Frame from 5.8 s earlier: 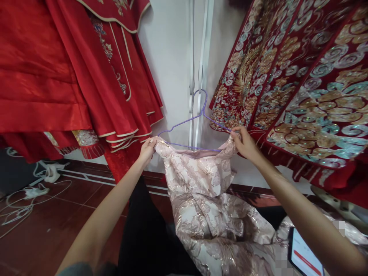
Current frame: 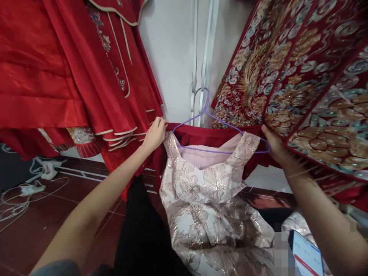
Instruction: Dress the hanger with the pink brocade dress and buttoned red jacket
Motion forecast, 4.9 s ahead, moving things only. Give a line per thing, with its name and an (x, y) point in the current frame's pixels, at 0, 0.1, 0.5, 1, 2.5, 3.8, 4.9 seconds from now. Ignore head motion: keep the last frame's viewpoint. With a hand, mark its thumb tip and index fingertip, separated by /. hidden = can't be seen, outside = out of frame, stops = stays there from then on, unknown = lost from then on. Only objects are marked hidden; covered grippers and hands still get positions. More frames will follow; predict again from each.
pink brocade dress: (207, 213) (207, 213) (208, 216) (209, 219) (207, 230) stops
red buttoned jacket: (207, 136) (207, 137) (208, 138) (211, 139) (206, 152) (206, 156) (205, 157)
left hand: (167, 126)/(168, 123) (169, 130)/(170, 126) (174, 134)/(171, 134) (173, 134)/(171, 135) (190, 159)/(190, 151) (197, 155)/(199, 153) (198, 156)/(201, 157)

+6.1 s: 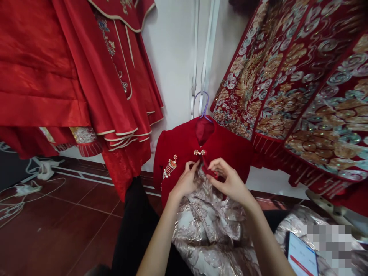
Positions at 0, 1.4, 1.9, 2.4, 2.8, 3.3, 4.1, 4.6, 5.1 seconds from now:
red buttoned jacket: (204, 156) (202, 159) (202, 159) (203, 158) (202, 160) (201, 157) (200, 161) stops
left hand: (200, 182)/(201, 163) (176, 166)/(174, 160) (176, 164)/(176, 160) (173, 167)/(173, 162) (186, 180)/(187, 184) (202, 178)/(200, 171) (218, 219)/(225, 203) (202, 204)/(197, 176) (172, 171)/(171, 165)
right hand: (208, 177)/(208, 171) (180, 162)/(176, 160) (179, 161)/(176, 159) (187, 168)/(185, 162) (208, 190)/(210, 195) (209, 183)/(213, 168) (230, 178)/(223, 175) (199, 189)/(199, 185) (192, 193)/(193, 188)

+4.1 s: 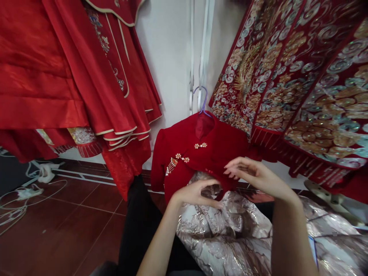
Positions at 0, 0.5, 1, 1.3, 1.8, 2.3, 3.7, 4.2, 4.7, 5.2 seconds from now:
left hand: (221, 212)/(227, 197) (205, 199)/(198, 172) (173, 168)/(172, 162) (169, 177)/(165, 171) (176, 184)/(176, 179) (178, 182)/(176, 179) (177, 183)/(177, 179) (181, 182)/(178, 180) (182, 180)/(178, 179) (181, 160)/(182, 159)
right hand: (231, 172)/(224, 169) (200, 184)/(201, 180) (194, 189)/(195, 184) (193, 188)/(196, 185) (186, 184)/(187, 182) (180, 178)/(179, 177) (187, 181)/(189, 175) (187, 179)/(187, 178) (182, 182)/(182, 180) (196, 193)/(192, 188)

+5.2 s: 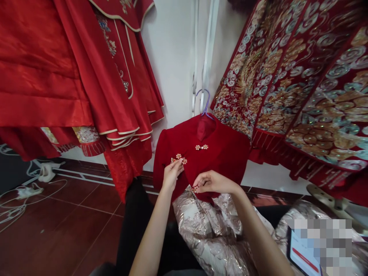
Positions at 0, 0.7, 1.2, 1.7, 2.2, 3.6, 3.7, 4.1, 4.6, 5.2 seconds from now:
pink brocade dress: (207, 224) (207, 224) (207, 224) (207, 224) (207, 224) (210, 205) (209, 205) (210, 202) (213, 209) (213, 210)
red buttoned jacket: (202, 158) (203, 157) (209, 157) (205, 160) (201, 135) (248, 179) (241, 180) hidden hidden hidden
purple wire hanger: (205, 113) (205, 113) (205, 113) (205, 113) (205, 113) (203, 125) stops
left hand: (183, 161)/(184, 160) (186, 159)/(188, 161) (205, 149)/(205, 148) (205, 149)/(204, 150) (172, 139)/(172, 144) (168, 130)/(167, 133) (169, 131)/(169, 131) (160, 134)/(158, 138) (186, 152)/(191, 155) (188, 139)/(191, 143)
right hand: (198, 193)/(194, 188) (200, 192)/(197, 188) (221, 200)/(214, 196) (213, 150)/(213, 141) (213, 148)/(226, 137) (236, 147)/(233, 146) (234, 141)/(233, 141) (245, 136)/(245, 138) (241, 167)/(241, 167) (241, 158)/(242, 157)

